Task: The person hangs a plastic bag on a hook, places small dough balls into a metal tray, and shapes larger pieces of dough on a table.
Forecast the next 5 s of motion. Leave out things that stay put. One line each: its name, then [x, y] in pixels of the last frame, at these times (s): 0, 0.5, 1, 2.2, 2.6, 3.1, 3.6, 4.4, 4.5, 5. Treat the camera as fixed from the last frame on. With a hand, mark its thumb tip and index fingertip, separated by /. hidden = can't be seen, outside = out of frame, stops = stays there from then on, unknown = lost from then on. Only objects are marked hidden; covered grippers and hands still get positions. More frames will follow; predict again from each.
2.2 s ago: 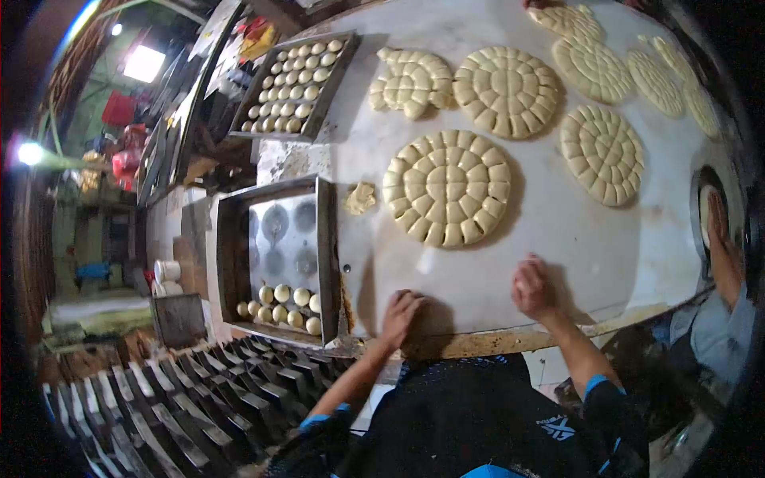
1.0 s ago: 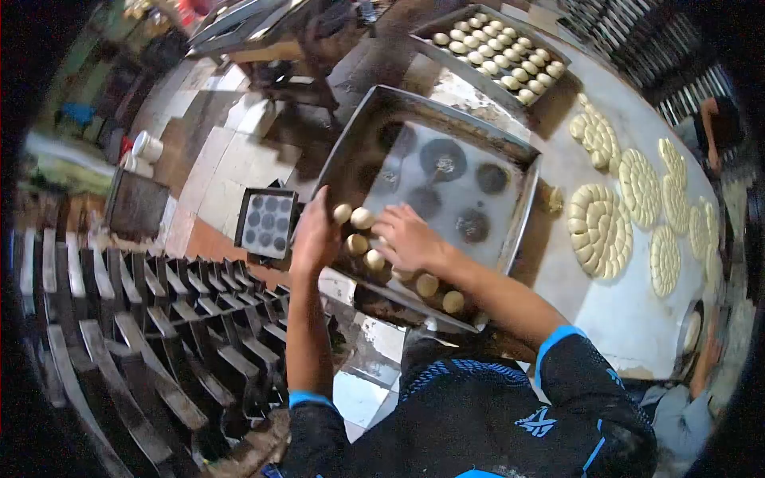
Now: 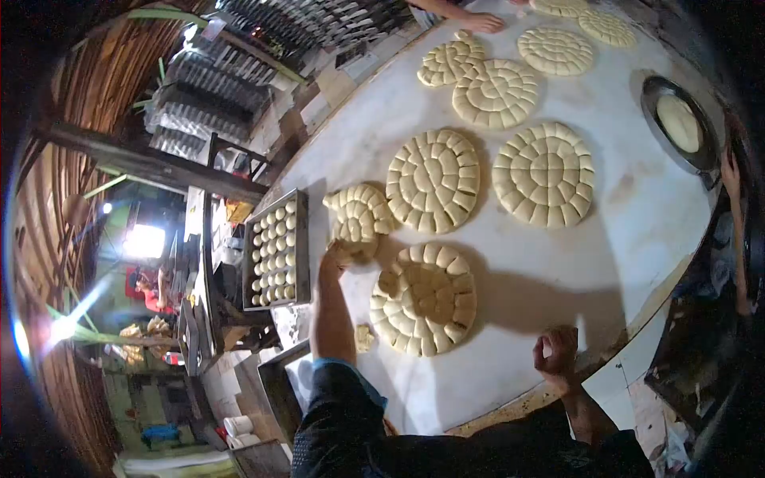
small dough ball: [347, 251] [386, 396] [417, 426] [413, 388] [405, 431] [338, 410] hidden hidden hidden [339, 410]
small dough ball: hidden [403, 374] [530, 366] [534, 288] [552, 346] [353, 407] hidden hidden hidden [352, 407]
small dough ball: hidden hidden hidden hidden hidden hidden hidden [339, 294] [341, 326] [400, 438]
left hand: [335, 242]/[344, 241] [386, 403]/[379, 392] [420, 430]/[416, 424] [422, 385]/[417, 380] [398, 443]/[390, 427] [335, 420]/[321, 405] [351, 260]/[356, 257] [346, 291]/[338, 288] [337, 318]/[334, 312] [407, 441]/[392, 438]
right hand: [544, 339]/[547, 341] [463, 405]/[458, 389] [509, 391]/[518, 380] [512, 299]/[514, 297] [522, 352]/[525, 348] [343, 430]/[335, 425] [539, 351]/[543, 352] [544, 348]/[549, 348] [535, 362]/[539, 361] [449, 429]/[461, 416]

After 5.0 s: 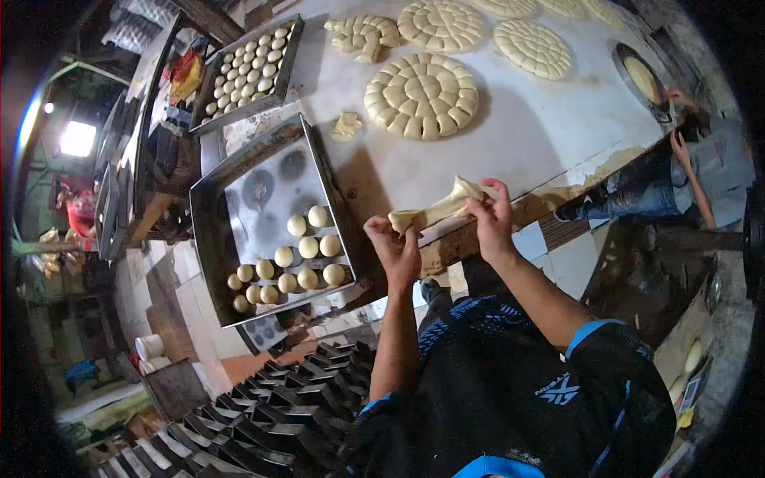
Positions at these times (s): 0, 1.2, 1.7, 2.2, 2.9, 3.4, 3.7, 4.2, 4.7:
small dough ball: [404, 220] [432, 213] [438, 197] [291, 197] hidden hidden hidden [288, 203] [288, 203]
small dough ball: [467, 194] [519, 165] [517, 139] [316, 179] hidden hidden hidden [309, 189] [309, 189]
small dough ball: hidden hidden hidden hidden hidden [358, 62] [350, 93] [378, 212] [416, 154]
small dough ball: hidden hidden hidden hidden hidden hidden hidden [512, 160] [523, 136]
left hand: [413, 225]/[394, 219] [442, 198]/[436, 194] [437, 199]/[434, 181] [291, 199]/[284, 188] [375, 49]/[360, 56] [368, 62]/[363, 67] [363, 91]/[350, 90] [385, 210]/[378, 204] [440, 148]/[429, 147]
right hand: [471, 198]/[482, 183] [513, 142]/[513, 137] [505, 126]/[507, 124] [300, 186]/[294, 172] [542, 144]/[546, 144] [554, 137]/[558, 137] [535, 140]/[537, 142] [516, 154]/[519, 145] [512, 126]/[518, 122]

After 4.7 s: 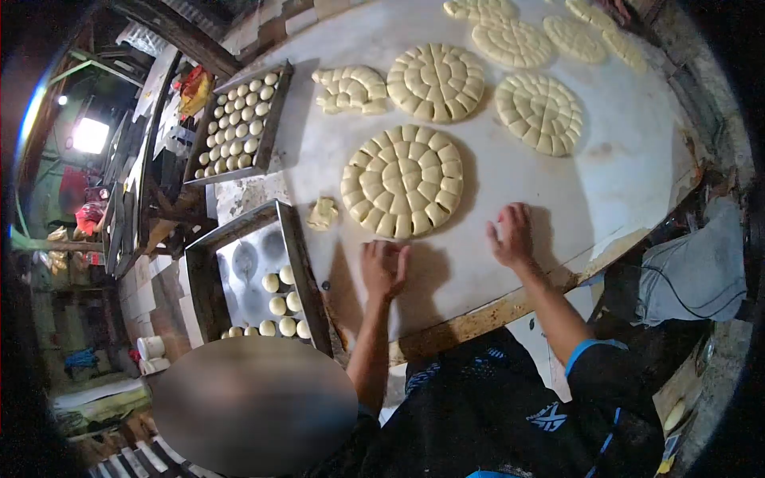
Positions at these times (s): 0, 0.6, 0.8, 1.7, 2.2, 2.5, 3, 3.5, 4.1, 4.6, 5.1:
small dough ball: [385, 258] [403, 283] [347, 292] [280, 250] stops
small dough ball: [507, 233] [500, 252] [534, 215] [265, 229] [275, 229] stops
small dough ball: hidden hidden hidden hidden hidden [326, 102] [307, 156] [396, 303] [366, 282] [363, 285] [358, 271]
small dough ball: hidden hidden hidden hidden hidden hidden hidden [430, 295] [536, 253] [527, 209] [519, 187]
left hand: [409, 256]/[397, 254] [413, 275]/[409, 268] [369, 277]/[365, 274] [284, 257]/[251, 238] [341, 170]/[342, 152] [341, 95]/[333, 105] [312, 144]/[308, 149] [400, 315]/[375, 304] [396, 281]/[381, 271] [389, 271]/[383, 265] [372, 259]/[368, 253]
right hand: [492, 231]/[501, 226] [494, 239]/[496, 234] [521, 206]/[523, 202] [250, 254]/[245, 240] [474, 228]/[475, 224] [552, 237]/[555, 234] [551, 232]/[554, 231] [418, 305]/[424, 290] [522, 245]/[531, 241] [515, 210]/[517, 204] [507, 182]/[510, 180]

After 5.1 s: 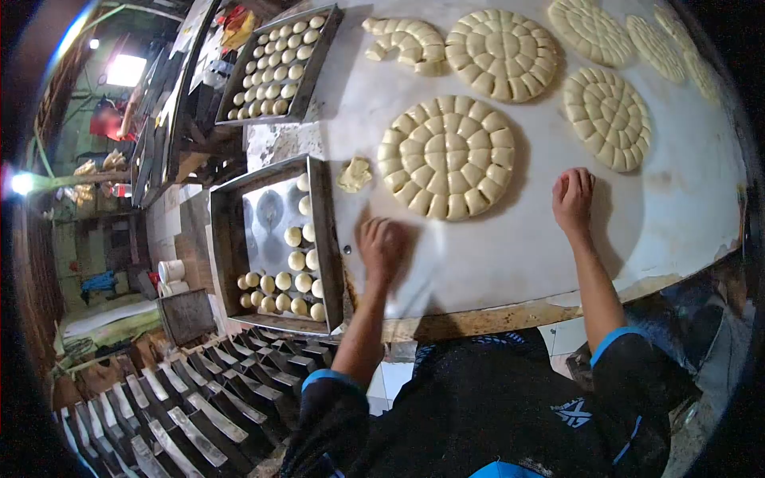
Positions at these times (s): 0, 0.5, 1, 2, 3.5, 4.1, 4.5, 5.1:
small dough ball: [382, 243] [320, 231] [288, 211] hidden [288, 208] stops
small dough ball: [569, 195] [553, 248] [288, 189] hidden [288, 189] stops
small dough ball: hidden hidden hidden [375, 75] [447, 303] [393, 290] [427, 283] [272, 260]
small dough ball: hidden hidden hidden hidden [521, 281] [572, 238] [549, 234] [275, 237]
left hand: [399, 236]/[395, 229] [307, 244]/[297, 228] [274, 225]/[252, 209] [378, 68]/[363, 71] [452, 300]/[457, 290] [409, 278]/[407, 271] [425, 290]/[432, 271] [279, 266]/[258, 248]
right hand: [558, 187]/[562, 185] [534, 235]/[533, 233] [276, 215]/[272, 208] [556, 262]/[563, 264] [517, 274]/[522, 268] [566, 228]/[569, 225] [534, 229]/[538, 225] [261, 260]/[255, 249]

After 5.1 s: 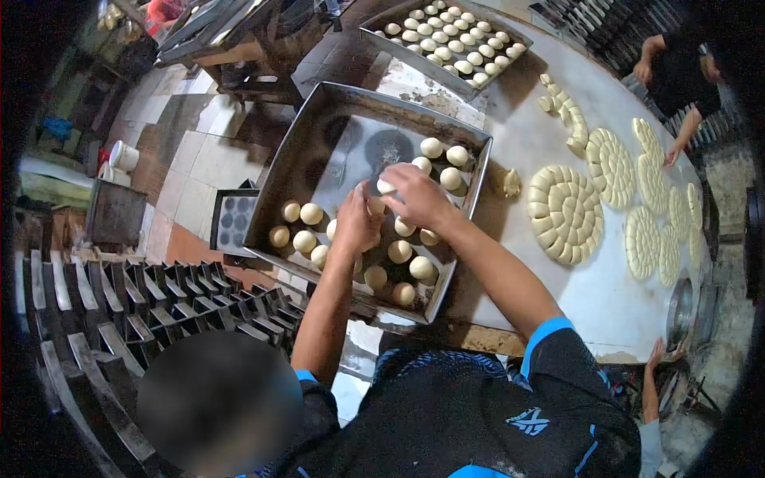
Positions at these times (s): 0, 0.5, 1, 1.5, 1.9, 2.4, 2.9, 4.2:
small dough ball: hidden hidden [577, 141] [597, 242] [527, 300] [555, 297] [532, 295] [391, 154]
small dough ball: hidden hidden hidden hidden [589, 316] [575, 307] [573, 308] [402, 134]
left hand: [379, 219]/[366, 183] [586, 205]/[579, 177] [583, 135]/[577, 135] [597, 241]/[591, 233] [531, 301]/[526, 284] [564, 306]/[558, 293] [532, 295]/[532, 288] [394, 165]/[374, 125]
right hand: [394, 201]/[395, 184] [592, 300]/[592, 301] [612, 321]/[614, 323] [597, 313]/[589, 310] [607, 329]/[608, 321] [591, 304]/[594, 306] [591, 299]/[593, 297] [414, 154]/[418, 138]

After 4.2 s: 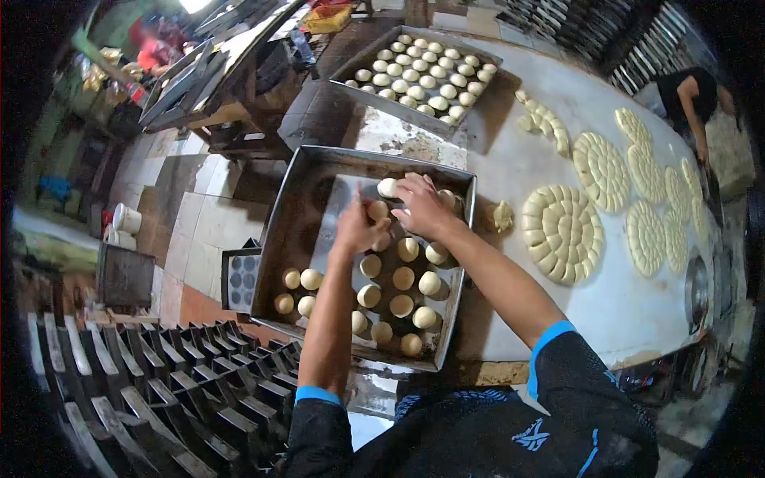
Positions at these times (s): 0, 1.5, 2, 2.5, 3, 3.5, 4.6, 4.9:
small dough ball: hidden [527, 212] [494, 379] [577, 336] [508, 343] [509, 336] [394, 281] [335, 263]
small dough ball: hidden hidden hidden [585, 333] [611, 344] [612, 324] [582, 297] [342, 239]
torn dough scrap: hidden hidden [562, 299] [620, 254] stops
left hand: [383, 222]/[357, 184] [534, 203]/[535, 206] [492, 388]/[483, 383] [579, 354]/[582, 327] [519, 337]/[517, 328] [523, 332]/[525, 324] [406, 294]/[407, 274] [341, 265]/[326, 237]
right hand: [399, 210]/[401, 193] [603, 327]/[597, 326] [587, 336]/[589, 321] [584, 327]/[580, 317] [607, 338]/[610, 333] [605, 318]/[609, 314] [583, 286]/[576, 289] [351, 256]/[346, 235]

